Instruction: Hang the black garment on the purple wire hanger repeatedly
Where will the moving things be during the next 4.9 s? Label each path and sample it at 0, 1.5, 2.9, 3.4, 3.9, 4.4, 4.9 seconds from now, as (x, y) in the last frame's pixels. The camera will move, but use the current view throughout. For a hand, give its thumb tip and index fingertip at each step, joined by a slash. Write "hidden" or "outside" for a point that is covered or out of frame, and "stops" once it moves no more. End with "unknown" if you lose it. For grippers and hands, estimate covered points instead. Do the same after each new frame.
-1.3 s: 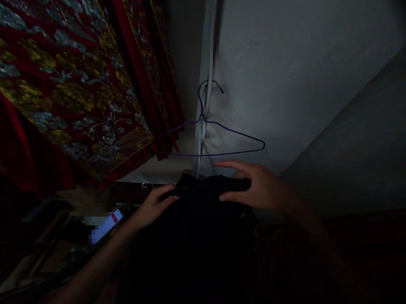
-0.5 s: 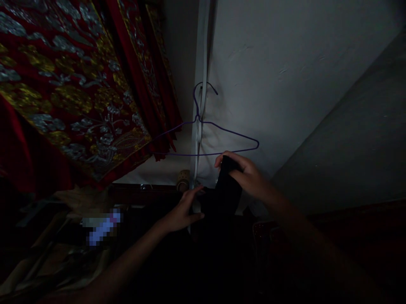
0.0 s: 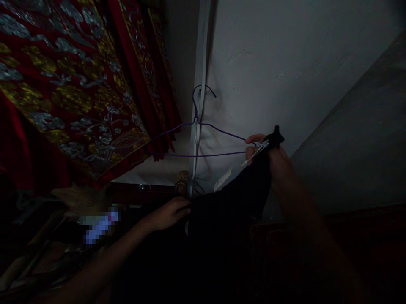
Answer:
black garment: (206, 232) (207, 214) (207, 210) (198, 214) (183, 238) (159, 247) (178, 246)
purple wire hanger: (197, 135) (198, 134) (195, 135) (195, 134) (150, 158) (130, 174) (141, 196)
left hand: (191, 210)/(193, 212) (166, 138)/(159, 149) (166, 136)/(169, 136) (156, 140)/(159, 138) (160, 133)/(160, 150) (167, 135)/(182, 164) (185, 177)/(194, 178)
right hand: (253, 141)/(243, 145) (272, 139)/(270, 138) unknown

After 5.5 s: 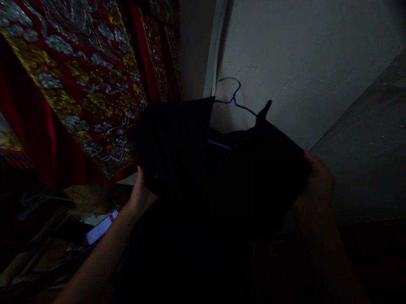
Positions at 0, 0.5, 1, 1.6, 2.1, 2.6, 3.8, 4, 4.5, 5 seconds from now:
black garment: (209, 198) (213, 218) (181, 207) (178, 208) (181, 211) (196, 209) (190, 209) (194, 206) (200, 215) (188, 225)
purple wire hanger: (232, 114) (216, 140) (210, 136) (211, 136) (209, 137) (214, 132) stops
left hand: (141, 164)/(165, 164) (179, 212)/(170, 204) (178, 228)/(167, 216) (184, 238)/(176, 226) (159, 218)/(148, 208) (197, 222)/(197, 234) (202, 234)/(200, 248) (199, 224)/(200, 230) (212, 155)/(212, 159) (141, 173)/(143, 178)
right hand: (302, 153)/(296, 152) (273, 189)/(278, 185) (196, 209)/(196, 208) (197, 213)/(195, 219) (201, 219)/(200, 225) (199, 219)/(202, 230) (221, 142)/(220, 153) (218, 148)/(216, 158) (211, 160)/(213, 167) (201, 209)/(204, 218)

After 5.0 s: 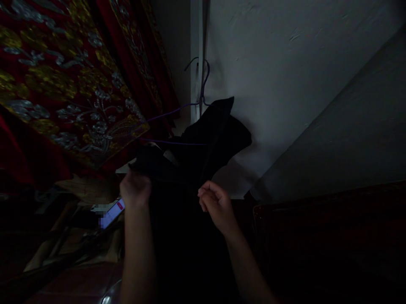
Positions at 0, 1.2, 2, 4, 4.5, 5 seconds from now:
black garment: (187, 207) (187, 222) (194, 214) (173, 228) (187, 218) (201, 194)
purple wire hanger: (198, 114) (198, 114) (216, 113) (184, 140) (162, 149) (198, 104)
left hand: (133, 162)/(136, 166) (194, 190)/(197, 180) (158, 153)/(160, 155) (181, 133)/(198, 142) (153, 138)/(154, 138) (190, 181)/(198, 169)
right hand: (199, 190)/(202, 198) (216, 139)/(208, 131) (236, 143)/(242, 150) unknown

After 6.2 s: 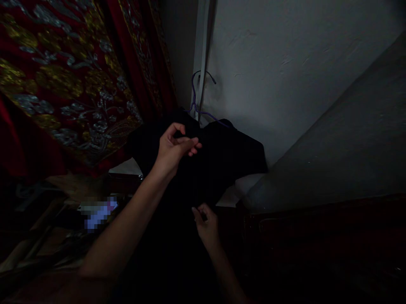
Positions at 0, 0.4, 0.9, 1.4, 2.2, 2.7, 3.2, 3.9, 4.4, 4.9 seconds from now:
black garment: (190, 198) (189, 203) (189, 206) (190, 202) (199, 211) (185, 217) (183, 237) (204, 257) (205, 262) (187, 230)
left hand: (200, 140)/(184, 134) (194, 133)/(184, 132) (183, 143)/(169, 136) (194, 142)/(181, 137) (183, 129)/(172, 120) (172, 140)/(169, 143) (168, 177)/(172, 176) (208, 225)/(209, 242) (205, 253)/(210, 257) (183, 205)/(177, 210)
right hand: (193, 206)/(197, 215) (203, 170)/(203, 160) (184, 136)/(187, 144) (196, 135)/(197, 142) (299, 180)/(296, 185) (232, 193)/(229, 199) (197, 191)/(186, 196) (231, 249)/(244, 259) (220, 253)/(232, 261) (203, 162)/(198, 144)

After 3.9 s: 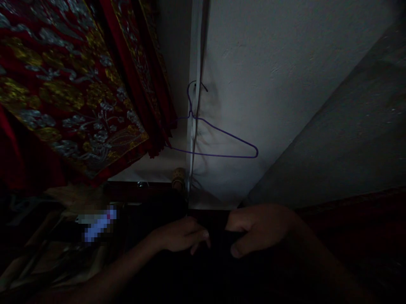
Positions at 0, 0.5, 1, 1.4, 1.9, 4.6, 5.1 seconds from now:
black garment: (209, 266) (210, 271) (190, 239) (180, 223) (180, 223) (198, 205) (188, 204)
left hand: (211, 232)/(213, 250) (210, 261)/(215, 266) (185, 213)/(179, 218) (159, 188)/(162, 192) (128, 165)/(139, 158) (160, 134)/(157, 142) (157, 130)/(153, 142)
right hand: (236, 256)/(249, 266) (225, 261)/(237, 269) (203, 167)/(197, 150) (225, 158)/(219, 161) (219, 160)/(215, 165) unknown

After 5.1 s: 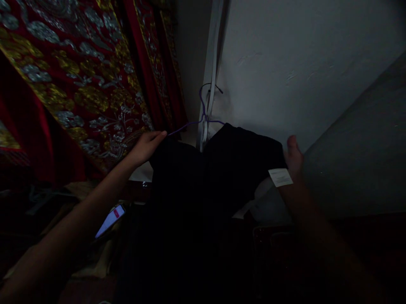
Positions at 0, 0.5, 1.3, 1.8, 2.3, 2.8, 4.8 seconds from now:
black garment: (197, 207) (188, 225) (193, 206) (192, 208) (184, 204) (198, 203) (197, 222)
purple wire hanger: (204, 132) (166, 133) (228, 136) (212, 137) (212, 130) (213, 137) (213, 137)
left hand: (170, 132)/(165, 144) (179, 121)/(178, 133) (144, 157)/(163, 162) (165, 189)/(165, 187) (162, 209)/(167, 205) (190, 219)/(190, 210) (157, 180)/(161, 183)
right hand: (280, 129)/(261, 137) (264, 189)/(225, 177) (251, 169)/(265, 150) (232, 176)/(239, 146) (202, 185)/(203, 198) (195, 211)/(196, 224) (214, 203)/(212, 213)

